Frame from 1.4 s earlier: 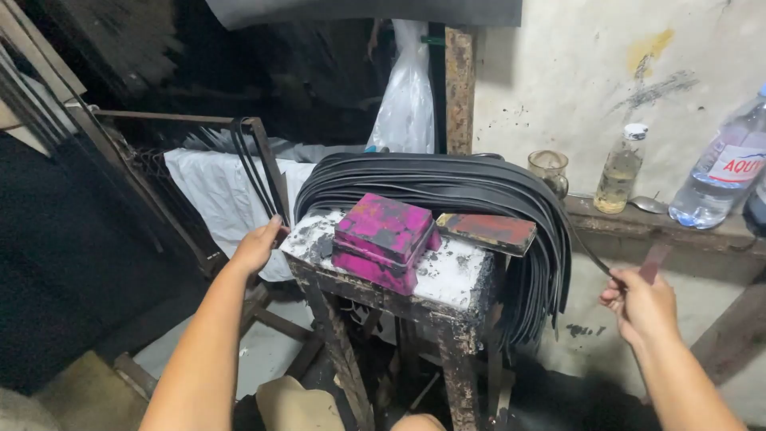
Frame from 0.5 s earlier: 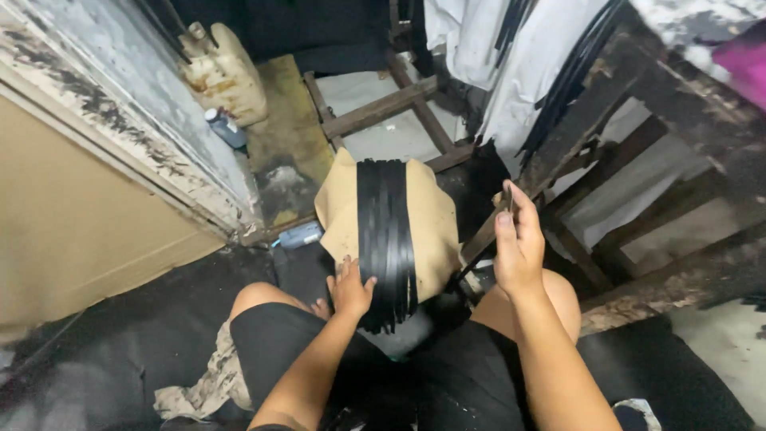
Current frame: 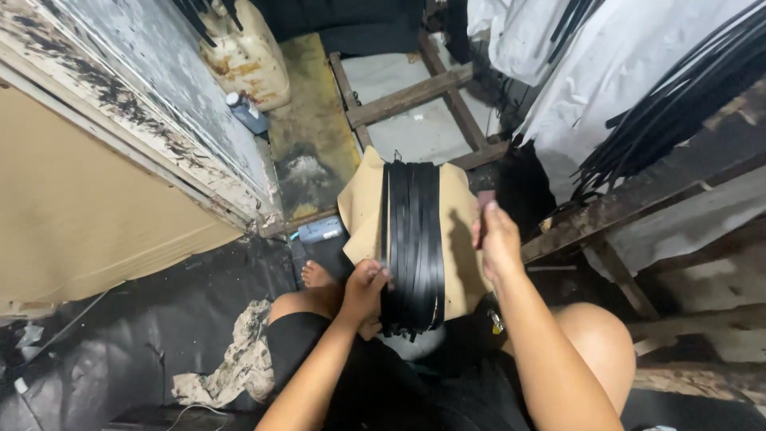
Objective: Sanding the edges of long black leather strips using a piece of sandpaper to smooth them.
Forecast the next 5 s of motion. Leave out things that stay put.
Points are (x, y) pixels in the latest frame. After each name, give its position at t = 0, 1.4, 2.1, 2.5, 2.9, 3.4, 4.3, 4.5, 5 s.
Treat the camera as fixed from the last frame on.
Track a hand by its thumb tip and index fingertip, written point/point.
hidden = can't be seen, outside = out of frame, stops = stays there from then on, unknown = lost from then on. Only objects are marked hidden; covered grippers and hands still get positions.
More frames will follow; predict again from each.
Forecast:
small brown piece of sandpaper: (486, 202) (466, 192) (461, 240) (460, 235) (465, 237) (419, 277) (431, 239) (424, 246) (426, 259)
long black leather strip: (388, 230) (422, 205) (442, 201) (438, 205) (442, 210) (434, 227) (437, 233) stops
left hand: (393, 272)/(385, 272) (407, 263)/(407, 233) (431, 248)/(430, 220) (430, 245)/(421, 214) (426, 252)/(431, 220) (418, 263)/(428, 230) (419, 270)/(427, 250) (419, 264)/(423, 249) (417, 281)/(426, 245)
right hand: (493, 206)/(478, 208) (455, 197)/(450, 187) (436, 245)/(446, 252) (452, 245)/(448, 236) (459, 237)/(459, 217) (422, 279)/(440, 288) (446, 251)/(436, 234) (439, 256)/(429, 243) (432, 260)/(427, 266)

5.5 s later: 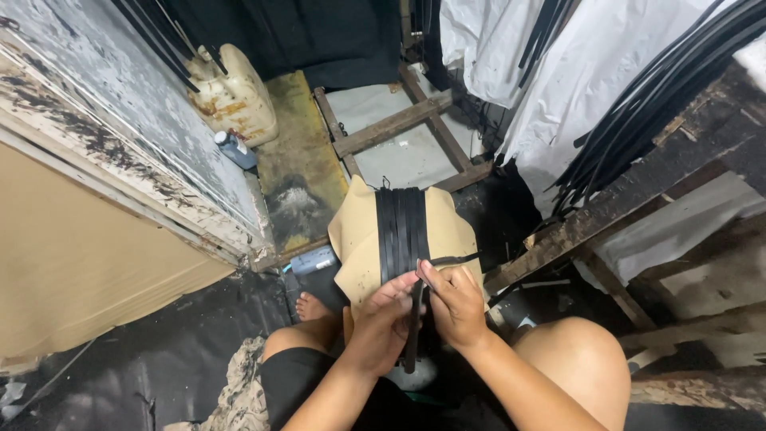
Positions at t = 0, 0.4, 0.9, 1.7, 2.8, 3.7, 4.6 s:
small brown piece of sandpaper: (420, 269) (421, 279) (408, 307) (424, 268) (409, 288) (417, 268) (402, 310)
long black leather strip: (420, 278) (417, 281) (412, 282) (417, 290) (408, 303) (419, 302) (402, 302)
left hand: (411, 296)/(421, 275) (409, 310)/(415, 268) (404, 306)/(412, 268) (411, 306)/(415, 268) (405, 304)/(410, 264) (406, 292)/(414, 280) (397, 306)/(407, 268)
right hand: (429, 281)/(424, 266) (438, 287)/(421, 274) (418, 314)/(410, 307) (437, 280)/(423, 265) (424, 299)/(407, 290) (428, 278)/(418, 265) (415, 318)/(402, 308)

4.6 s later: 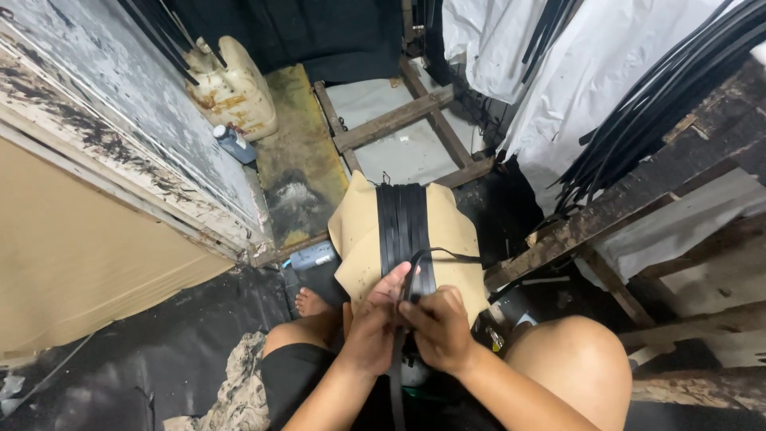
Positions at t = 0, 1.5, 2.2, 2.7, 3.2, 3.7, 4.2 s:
small brown piece of sandpaper: (403, 308) (418, 261) (412, 284) (422, 262) (424, 266) (400, 311) (397, 313)
left hand: (398, 304)/(408, 265) (405, 296)/(414, 272) (406, 313)/(411, 265) (412, 313)/(415, 270) (410, 313)/(415, 266) (406, 307)/(409, 265) (403, 300)/(407, 261)
right hand: (416, 316)/(403, 305) (433, 276)/(423, 258) (418, 284)/(410, 288) (436, 274)/(426, 257) (440, 278)/(428, 261) (417, 328)/(400, 312) (416, 325)/(396, 315)

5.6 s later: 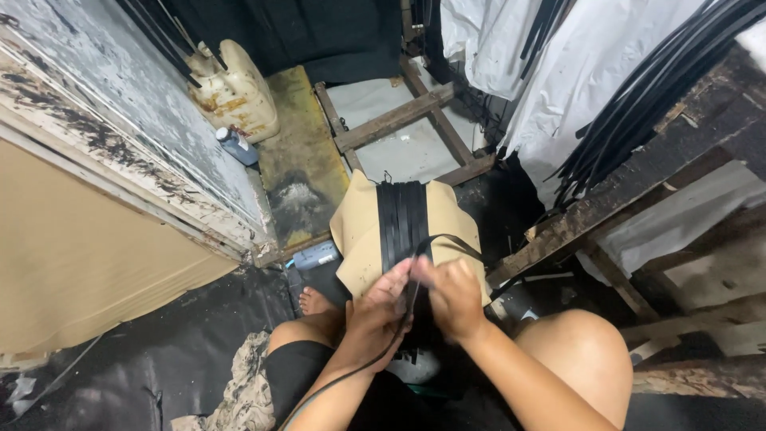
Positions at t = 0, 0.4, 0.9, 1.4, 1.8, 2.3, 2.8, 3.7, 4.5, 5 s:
small brown piece of sandpaper: (418, 269) (420, 264) (412, 266) (398, 305) (406, 294) (403, 297) (419, 260) (417, 261) (416, 259) (415, 267)
long black leather strip: (409, 302) (411, 301) (413, 299) (400, 297) (402, 305) (402, 313) (414, 305) (409, 313) (414, 328) (400, 330)
left hand: (406, 308)/(412, 262) (406, 311)/(413, 263) (408, 290)/(411, 277) (397, 293)/(406, 258) (407, 305)/(406, 262) (405, 296)/(408, 256) (410, 308)/(413, 264) (409, 304)/(411, 262) (411, 294)/(414, 264) (404, 303)/(411, 257)
right hand: (433, 277)/(422, 263) (436, 276)/(423, 260) (419, 274)/(415, 261) (403, 310)/(391, 305) (424, 305)/(411, 297) (418, 302)/(403, 295) (435, 266)/(422, 254) (434, 271)/(421, 255) (429, 269)/(419, 254) (432, 278)/(414, 263)

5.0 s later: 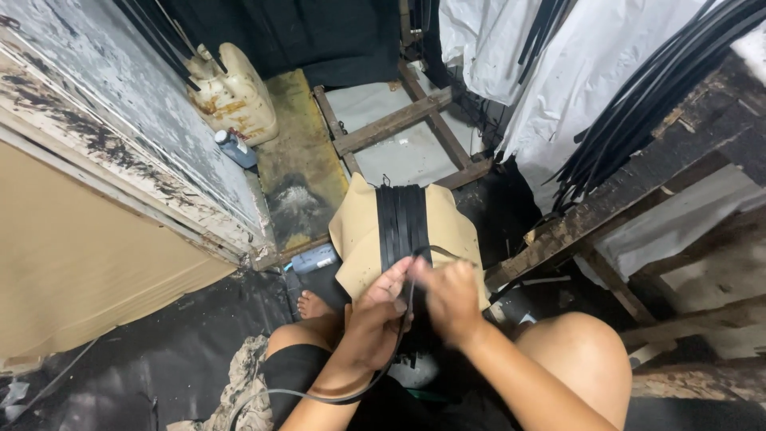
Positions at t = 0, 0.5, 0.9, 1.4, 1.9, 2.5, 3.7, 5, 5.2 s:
small brown piece of sandpaper: (415, 271) (405, 296) (413, 270) (404, 294) (411, 279) (405, 293) (401, 305) (426, 264) (404, 299)
long black leather strip: (401, 333) (396, 343) (410, 346) (383, 361) (377, 377) (395, 392) (383, 389) (399, 388) (398, 386)
left hand: (405, 306)/(412, 260) (402, 311)/(405, 264) (406, 289)/(411, 268) (403, 302)/(403, 261) (408, 314)/(409, 267) (404, 307)/(404, 264) (399, 291)/(403, 259) (414, 314)/(418, 272) (406, 308)/(407, 266)
right hand: (433, 281)/(414, 266) (424, 302)/(407, 290) (424, 272)/(416, 259) (418, 307)/(399, 288) (432, 285)/(414, 271) (422, 298)/(408, 288) (416, 308)/(402, 300) (440, 271)/(430, 256) (422, 313)/(408, 295)

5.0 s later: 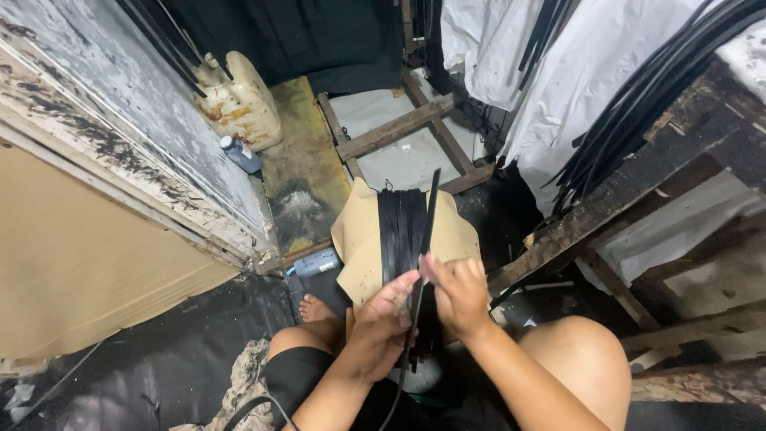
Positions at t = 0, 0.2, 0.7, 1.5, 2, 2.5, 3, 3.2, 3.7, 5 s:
small brown piece of sandpaper: (426, 266) (404, 301) (410, 289) (404, 301) (420, 268) (419, 272) (412, 289) (424, 264) (405, 297) (427, 264)
long black leather strip: (399, 389) (398, 387) (415, 391) (401, 392) (416, 394) (408, 392) (403, 389) (420, 388) (408, 392) (417, 393)
left hand: (414, 316)/(418, 274) (406, 309)/(408, 269) (405, 296)/(401, 272) (406, 310)/(408, 272) (410, 307)/(414, 280) (412, 314)/(413, 267) (410, 321)/(411, 274) (412, 306)/(416, 277) (410, 309)/(407, 266) (412, 319)/(416, 274)
right hand: (440, 273)/(430, 258) (422, 314)/(408, 296) (434, 296)/(411, 284) (422, 305)/(405, 297) (434, 274)/(423, 260) (438, 279)/(423, 263) (423, 287)/(415, 282) (437, 270)/(425, 255) (427, 304)/(407, 291) (443, 268)/(431, 253)

